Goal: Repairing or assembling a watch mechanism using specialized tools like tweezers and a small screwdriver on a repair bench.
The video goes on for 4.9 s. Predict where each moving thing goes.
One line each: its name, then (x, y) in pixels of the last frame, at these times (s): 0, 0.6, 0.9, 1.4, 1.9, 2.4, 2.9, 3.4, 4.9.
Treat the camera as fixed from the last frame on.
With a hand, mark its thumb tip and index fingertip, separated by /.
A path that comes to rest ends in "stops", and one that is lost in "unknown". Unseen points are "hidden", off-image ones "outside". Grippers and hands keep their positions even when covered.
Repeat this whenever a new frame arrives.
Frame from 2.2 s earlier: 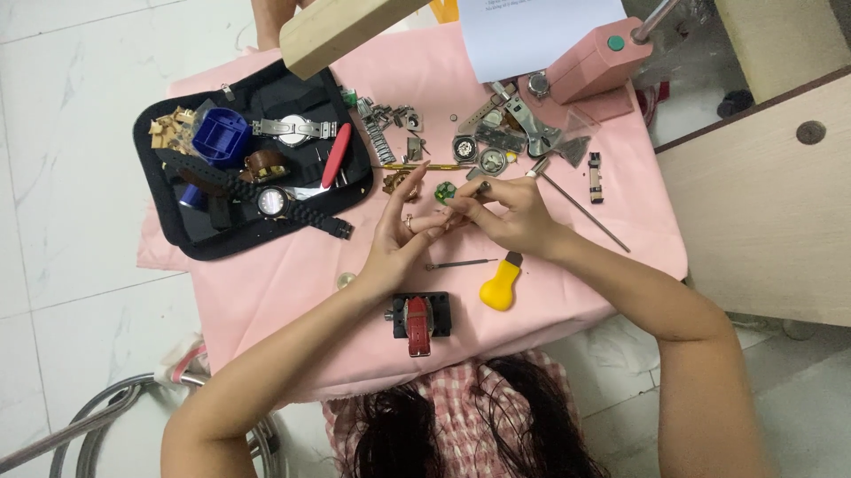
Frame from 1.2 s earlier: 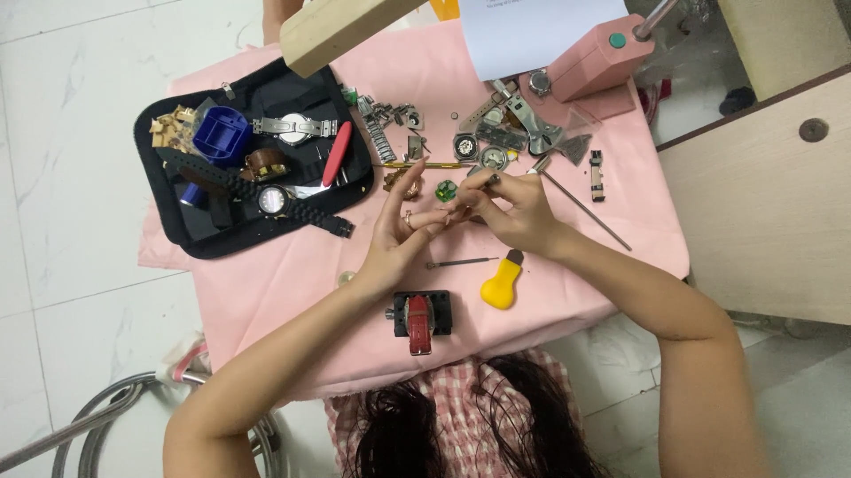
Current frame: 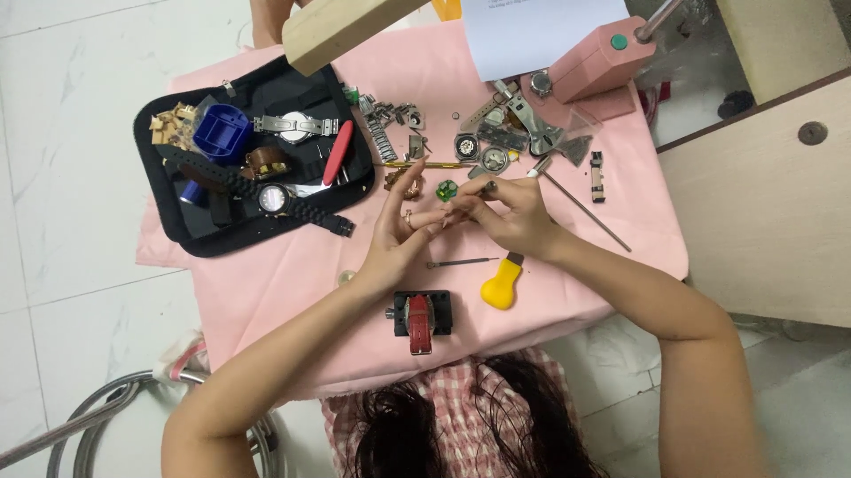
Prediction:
left hand: (437, 222)/(416, 153) (434, 222)/(414, 154) (430, 220)/(408, 156) (436, 235)/(395, 160) (445, 249)/(436, 183) (442, 238)/(416, 163) (444, 239)/(421, 166) (442, 234)/(416, 158) (405, 230)/(377, 141)
right hand: (458, 194)/(455, 206) (461, 193)/(455, 205) (471, 186)/(465, 195) (450, 200)/(442, 192) (448, 201)/(440, 193) (443, 193)/(439, 186) (445, 199)/(442, 189) (448, 196)/(445, 188) (469, 181)/(441, 153)

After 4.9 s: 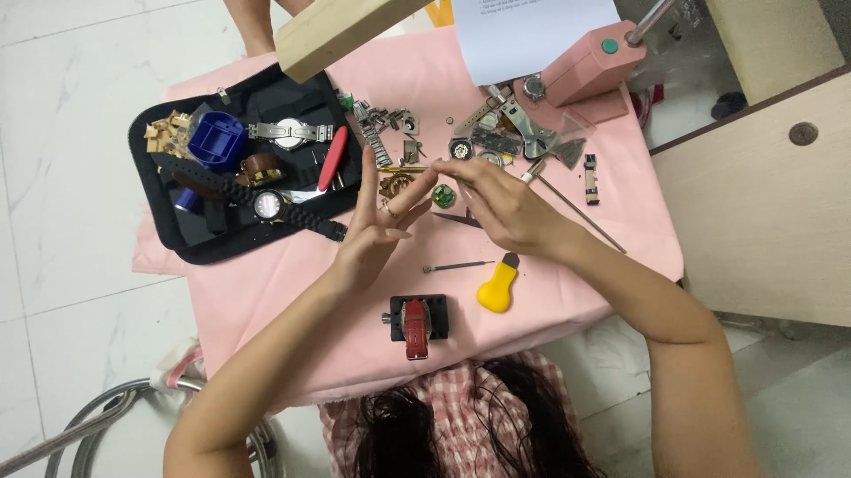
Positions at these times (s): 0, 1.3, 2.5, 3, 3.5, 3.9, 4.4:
left hand: (399, 235)/(370, 146) (399, 242)/(382, 153) (399, 239)/(380, 153) (382, 229)/(382, 157) (392, 230)/(376, 151) (407, 225)/(367, 145) (408, 214)/(363, 141)
right hand: (461, 186)/(433, 157) (455, 196)/(427, 191) (446, 203)/(423, 192) (447, 205)/(419, 190) (447, 189)/(435, 175) (445, 194)/(436, 188) (451, 177)/(442, 170)

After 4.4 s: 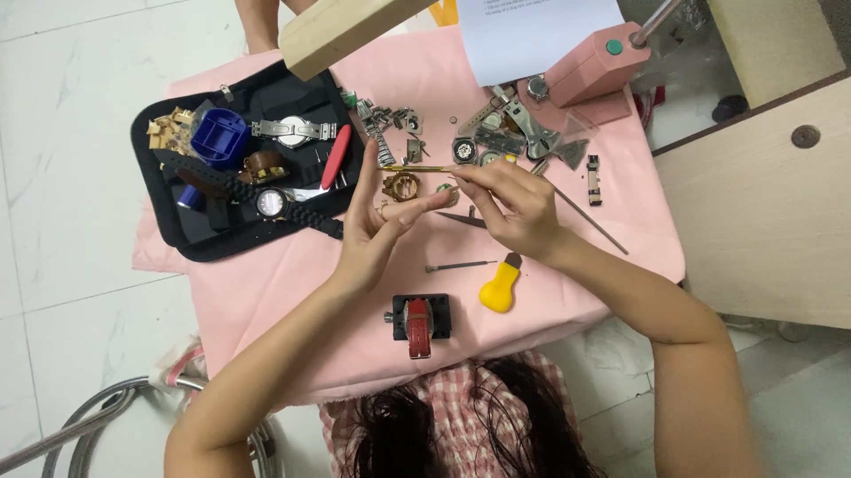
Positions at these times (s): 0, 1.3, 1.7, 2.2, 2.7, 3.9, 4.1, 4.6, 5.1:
left hand: (412, 214)/(368, 140) (413, 225)/(375, 142) (420, 222)/(379, 142) (420, 220)/(374, 136) (424, 231)/(432, 171) (432, 239)/(444, 186) (433, 241)/(444, 187) (434, 243)/(443, 180) (433, 272)/(441, 181)
right hand: (456, 177)/(447, 170) (445, 215)/(430, 205) (442, 217)/(427, 206) (440, 216)/(424, 205) (451, 205)/(441, 184) (450, 211)/(436, 199) (450, 211)/(434, 199) (447, 213)/(437, 196) (449, 221)/(428, 205)

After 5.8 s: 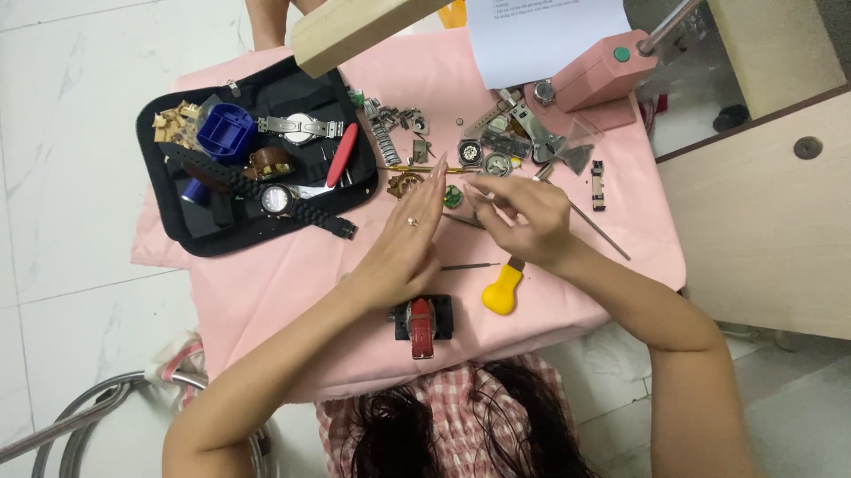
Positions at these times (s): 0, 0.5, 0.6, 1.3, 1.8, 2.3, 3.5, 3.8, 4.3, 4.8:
right hand: (469, 199)/(464, 180) (464, 203)/(448, 172) (461, 204)/(448, 167) (458, 208)/(442, 176) (463, 208)/(443, 182) stops

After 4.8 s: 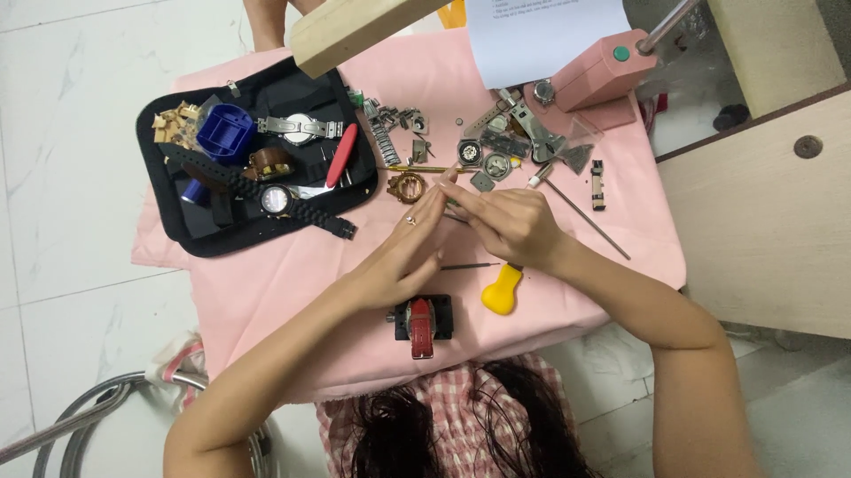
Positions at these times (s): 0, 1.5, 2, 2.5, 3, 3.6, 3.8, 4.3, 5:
right hand: (460, 206)/(441, 184) (462, 207)/(444, 189) (459, 209)/(442, 197) (461, 212)/(446, 205) (468, 207)/(444, 197) (474, 195)/(453, 183) (465, 200)/(451, 188) (459, 209)/(444, 196) (468, 203)/(453, 187)

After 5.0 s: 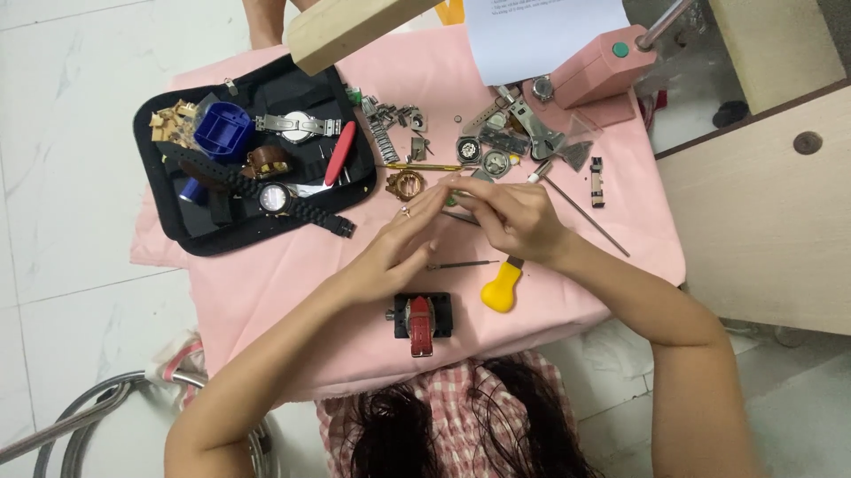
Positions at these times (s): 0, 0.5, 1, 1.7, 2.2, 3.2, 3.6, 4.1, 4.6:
left hand: (435, 245)/(448, 191) (440, 243)/(451, 191) (431, 242)/(448, 180) (263, 255)/(363, 200) (255, 309)/(328, 239) (273, 312)/(347, 226) (277, 302)/(352, 225) (284, 301)/(357, 225) (325, 277)/(345, 282)
right hand: (467, 200)/(451, 185) (462, 207)/(445, 198) (475, 189)/(465, 172) (466, 201)/(455, 187) (449, 213)/(436, 206) (442, 223)/(423, 192) (441, 224)/(422, 194) (503, 173)/(492, 201) (511, 160)/(501, 183)

